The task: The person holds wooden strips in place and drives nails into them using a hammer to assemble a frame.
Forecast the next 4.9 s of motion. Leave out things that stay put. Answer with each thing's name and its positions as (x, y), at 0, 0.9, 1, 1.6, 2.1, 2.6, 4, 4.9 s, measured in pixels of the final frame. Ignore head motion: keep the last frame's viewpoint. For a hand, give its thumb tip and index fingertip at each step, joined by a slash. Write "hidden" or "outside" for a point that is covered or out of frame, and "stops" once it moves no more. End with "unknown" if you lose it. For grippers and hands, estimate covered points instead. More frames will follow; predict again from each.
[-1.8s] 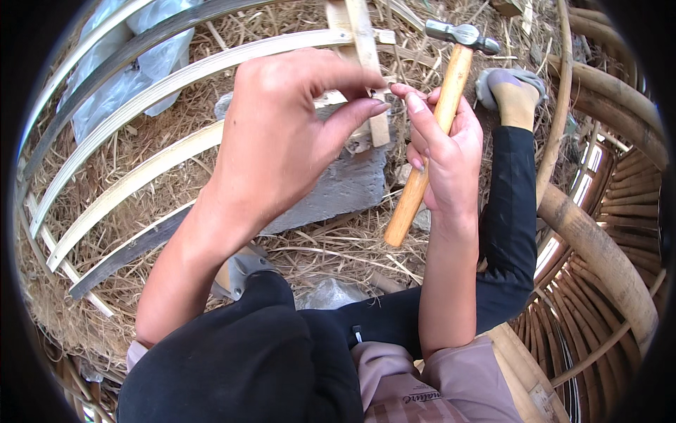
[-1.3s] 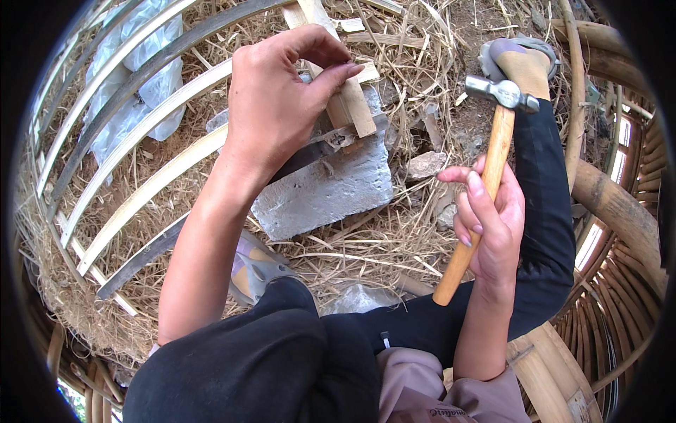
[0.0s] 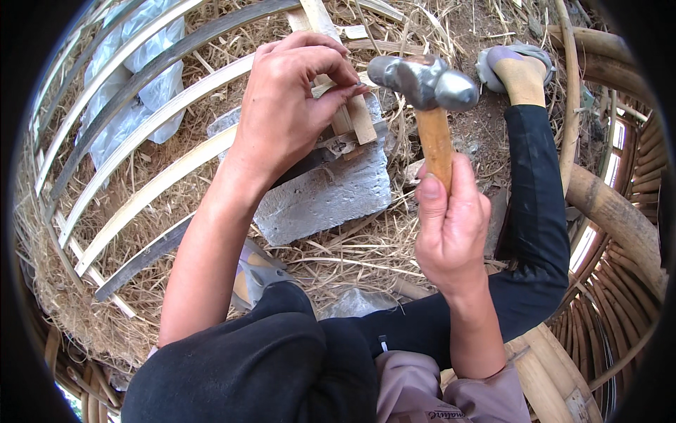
ball-peen hammer with wooden handle: (436, 143) (403, 145) (441, 161) (429, 152) (428, 153) (418, 144) (409, 146) (410, 152)
left hand: (350, 90)/(346, 82) (338, 92)/(339, 85) (345, 90)/(346, 81) (352, 92)/(346, 82) (340, 93)/(333, 87) (341, 94)/(333, 88) (345, 92)/(340, 83) (346, 88)/(335, 85)
right hand: (420, 175)/(424, 169) (402, 177)/(414, 162) (404, 180)/(414, 164) (406, 180)/(412, 166) (403, 180)/(411, 167) (402, 178)/(412, 162) (398, 177)/(407, 163) (397, 183)/(406, 166)

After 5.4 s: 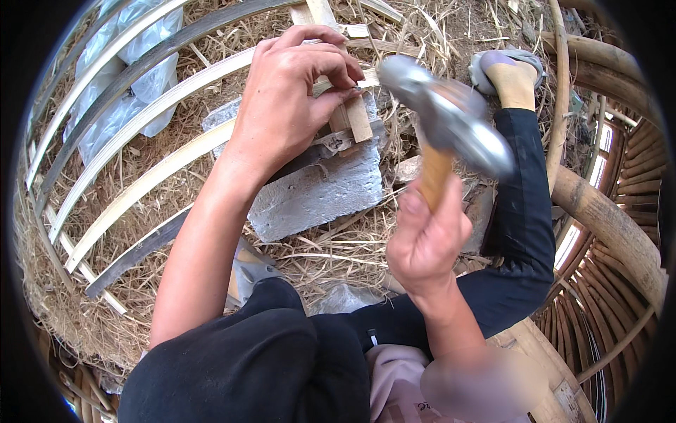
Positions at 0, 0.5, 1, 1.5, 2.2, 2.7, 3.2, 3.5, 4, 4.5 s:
ball-peen hammer with wooden handle: (435, 169) (465, 192) (447, 165) (429, 161) (467, 147) (456, 154) (432, 161) (413, 161) (422, 155) (434, 181)
left hand: (338, 90)/(343, 79) (347, 87)/(343, 84) (345, 92)/(342, 85) (343, 89)/(341, 85) (353, 93)/(353, 75) (352, 90)/(349, 83) (339, 89)/(345, 82) (344, 89)/(349, 81) (343, 88)/(352, 77) (352, 91)/(357, 73)
right hand: (398, 189)/(411, 171) (420, 198)/(426, 185) (417, 179)/(418, 171) (395, 179)/(407, 163) (430, 177)/(430, 174) (419, 186)/(423, 178) (402, 187)/(410, 177) (395, 180)/(404, 168) (406, 176)/(413, 166) (390, 184)/(401, 163)

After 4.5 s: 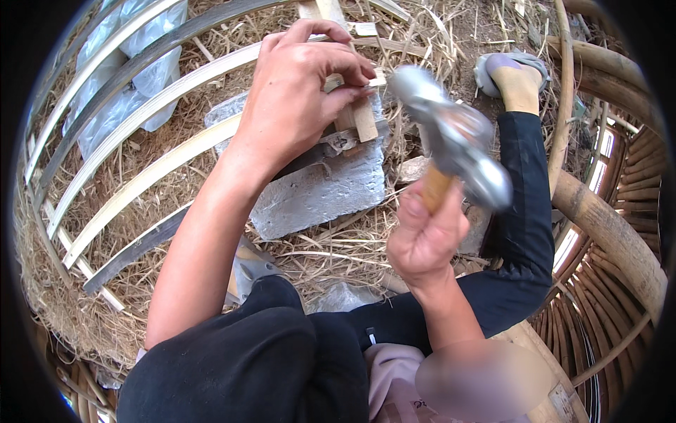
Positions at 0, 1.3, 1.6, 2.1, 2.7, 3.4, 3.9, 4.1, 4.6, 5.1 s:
ball-peen hammer with wooden handle: (438, 182) (453, 178) (441, 161) (431, 160) (438, 179) (448, 146) (455, 142) (420, 139) (420, 157) (440, 139)
left hand: (359, 89)/(365, 71) (353, 87)/(357, 74) (355, 88)/(361, 73) (351, 87)/(353, 78) (349, 88)/(348, 81) (355, 90)/(355, 78) (358, 90)/(354, 79) (354, 91)/(347, 85) (355, 87)/(363, 71) (359, 91)/(351, 79)
right hand: (395, 183)/(406, 163) (411, 181)/(416, 170) (407, 169)/(412, 166) (403, 179)/(412, 165) (398, 181)/(402, 177) (412, 169)/(419, 157) (421, 166)/(424, 163) (403, 171)/(408, 160) (407, 185)/(413, 168) (415, 167)/(422, 158)

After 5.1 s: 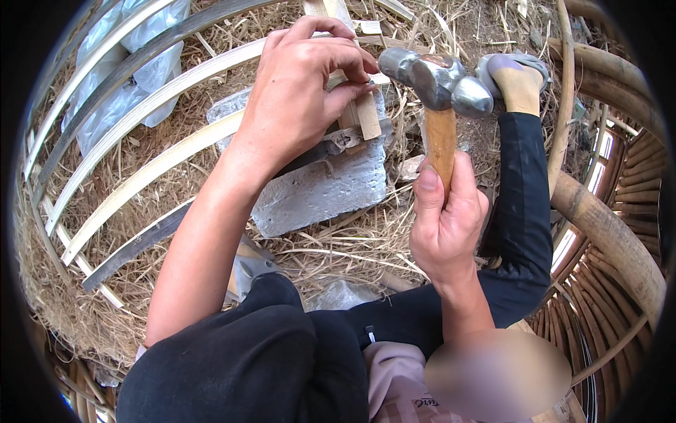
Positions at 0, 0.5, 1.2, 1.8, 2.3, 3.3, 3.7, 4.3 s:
ball-peen hammer with wooden handle: (440, 141) (479, 161) (495, 156) (482, 125) (477, 126) (461, 111) (478, 108) (443, 117)
left hand: (360, 91)/(352, 79) (351, 87)/(348, 82) (358, 89)/(361, 66) (379, 95)/(349, 24) (349, 82)/(342, 79) (357, 80)/(353, 69) (354, 82)/(353, 76) (352, 84)/(347, 79)
right hand: (415, 168)/(422, 159) (433, 174)/(432, 168) (478, 175)/(463, 172) (471, 144)/(455, 141) (467, 146)/(451, 142) (447, 129)/(439, 123) (476, 127)/(459, 123) (453, 137)/(455, 131)

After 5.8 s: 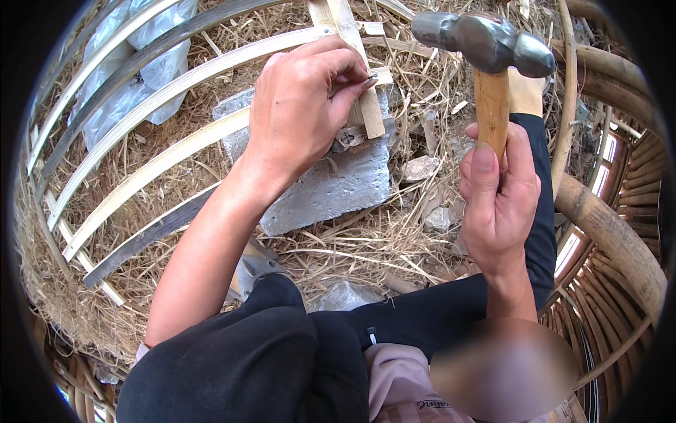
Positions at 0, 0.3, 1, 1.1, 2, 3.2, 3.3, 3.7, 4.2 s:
ball-peen hammer with wooden handle: (492, 114) (513, 133) (489, 135) (493, 135) (432, 117) hidden hidden (597, 343) (543, 399)
left hand: (357, 83)/(352, 80) (360, 84)/(352, 80) (359, 83)/(352, 79) (361, 92)/(358, 71) (336, 139)/(278, 57) (332, 133)/(279, 55) (329, 135)/(276, 56) (310, 145)/(269, 70) (212, 256)/(202, 231)
right hand: (479, 142)/(470, 130) (465, 152)/(462, 140) (473, 168)/(469, 148) (476, 168)/(471, 147) (431, 150)/(435, 136) unknown

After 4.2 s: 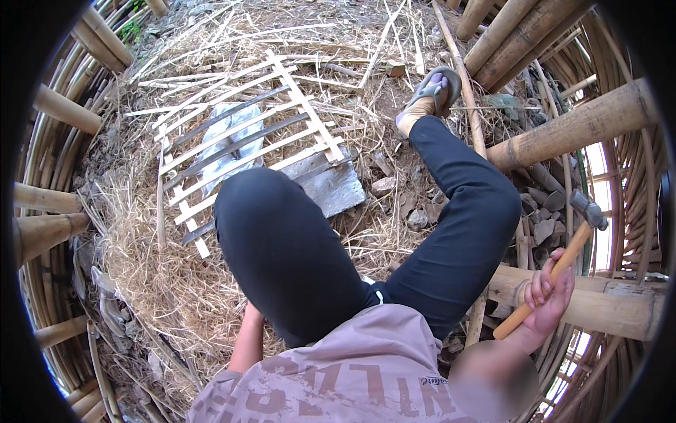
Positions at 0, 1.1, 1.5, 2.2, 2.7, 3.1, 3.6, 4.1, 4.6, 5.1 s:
ball-peen hammer with wooden handle: (560, 264) (477, 131) (441, 122) (434, 131) (430, 125) (430, 129) (432, 130) (427, 125) (429, 128) (441, 139)
left hand: (273, 243)/(267, 236) (322, 136)/(319, 133) (339, 123)/(337, 128) (338, 119)/(337, 125) (336, 121)/(336, 127) (341, 123)/(338, 132) (334, 123)/(332, 130) (337, 121)/(335, 123) (349, 117)/(348, 111) (322, 134)/(321, 131)
right hand: (568, 265)/(556, 252) (478, 109)/(459, 113) (443, 110)/(426, 113) (434, 115)/(414, 119) (430, 110)/(415, 116) (430, 112)/(410, 118) (431, 112)/(411, 119) (426, 107)/(413, 119) (429, 111)/(413, 119) (437, 117)/(417, 123)

